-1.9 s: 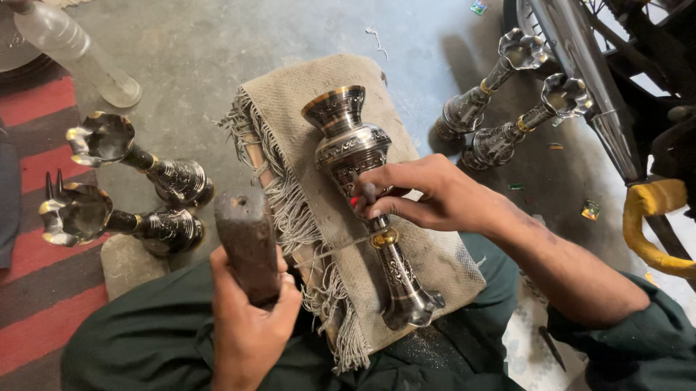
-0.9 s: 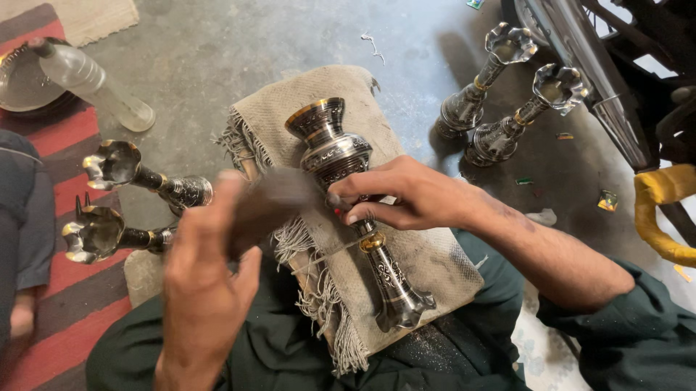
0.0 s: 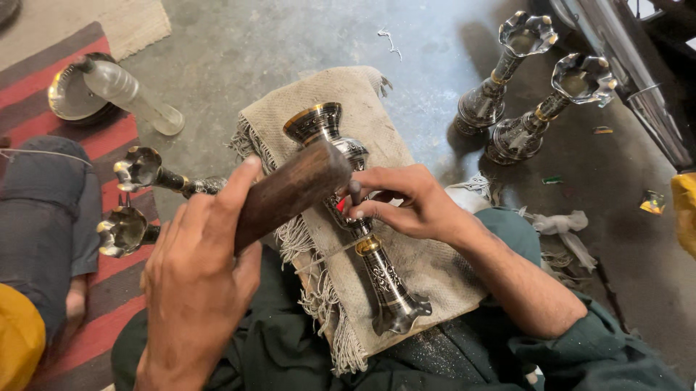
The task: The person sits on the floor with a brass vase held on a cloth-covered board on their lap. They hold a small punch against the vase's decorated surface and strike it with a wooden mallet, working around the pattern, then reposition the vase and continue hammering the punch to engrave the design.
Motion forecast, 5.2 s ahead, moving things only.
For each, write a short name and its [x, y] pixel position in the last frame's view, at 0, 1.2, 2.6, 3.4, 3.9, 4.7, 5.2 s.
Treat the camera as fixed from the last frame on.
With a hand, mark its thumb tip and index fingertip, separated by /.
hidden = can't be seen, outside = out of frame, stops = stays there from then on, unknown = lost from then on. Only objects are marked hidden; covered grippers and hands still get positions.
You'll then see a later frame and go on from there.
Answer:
dark wooden mallet: [261, 212] [259, 188] [302, 251] [291, 213] [286, 215] [284, 211] [278, 213]
small metal punch with red band: [349, 197] [340, 195] [373, 186] [375, 188] [371, 192] [370, 182] [368, 190]
left hand: [249, 235]/[247, 159] [244, 218]/[263, 132] [314, 268]/[285, 227] [287, 226]/[272, 181] [287, 222]/[268, 176] [287, 235]/[259, 178] [281, 224]/[260, 169]
right hand: [360, 210]/[345, 184] [349, 208]/[344, 191] [382, 205]/[370, 176] [387, 205]/[374, 182] [381, 206]/[376, 190] [383, 197]/[367, 169] [380, 201]/[362, 175]

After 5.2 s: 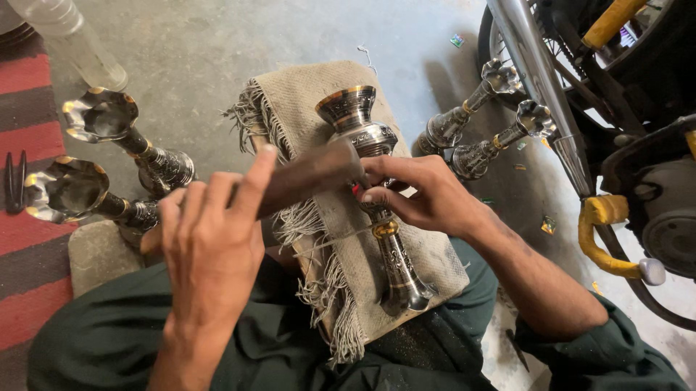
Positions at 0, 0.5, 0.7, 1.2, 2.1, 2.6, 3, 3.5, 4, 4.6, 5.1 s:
dark wooden mallet: [264, 195] [260, 189] [259, 189] [271, 184] [262, 193] [281, 192] [281, 175] [259, 182] [279, 180] [249, 268] [257, 332]
small metal punch with red band: [358, 185] [356, 182] [357, 177] [355, 180] [372, 169] [356, 172] [354, 174] [354, 173] [369, 174] [441, 139] [437, 238]
left hand: [259, 209]/[259, 142] [254, 206]/[252, 138] [247, 213]/[261, 145] [253, 200]/[261, 133] [286, 226]/[267, 192] [274, 230]/[260, 172] [273, 218]/[264, 145] [242, 210]/[254, 143] [270, 223]/[267, 142] [242, 303]/[238, 239] [379, 333]/[370, 298]
right hand: [368, 197]/[355, 169] [368, 196]/[354, 166] [367, 194]/[354, 164] [365, 191]/[353, 165] [377, 186]/[369, 158] [368, 190]/[355, 158] [365, 193]/[354, 166] [365, 191]/[354, 165] [372, 191]/[368, 163] [442, 142]/[445, 122] [432, 243]/[449, 226]

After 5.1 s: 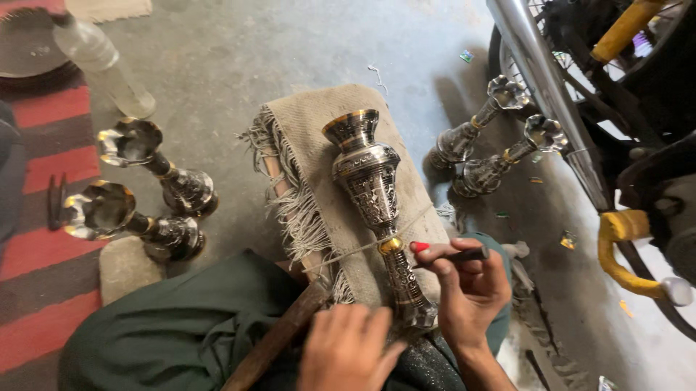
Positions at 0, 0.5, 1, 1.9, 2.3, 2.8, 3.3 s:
dark wooden mallet: [272, 343] [272, 343] [253, 308] [298, 211] [298, 203] [279, 216] [273, 225]
small metal punch with red band: [447, 253] [436, 214] [371, 194] [354, 192] [350, 193] [345, 204] [340, 207]
left hand: [391, 349]/[380, 313] [387, 340]/[382, 312] [268, 327]/[244, 289] [276, 233]/[293, 156] [272, 233]/[288, 157] [263, 234]/[278, 163] [242, 249]/[256, 180]
right hand: [442, 258]/[459, 241] [431, 221]/[440, 204] [374, 210]/[371, 184] [361, 209]/[358, 194] [360, 207]/[351, 190] [355, 213]/[343, 193] [350, 220]/[330, 195]

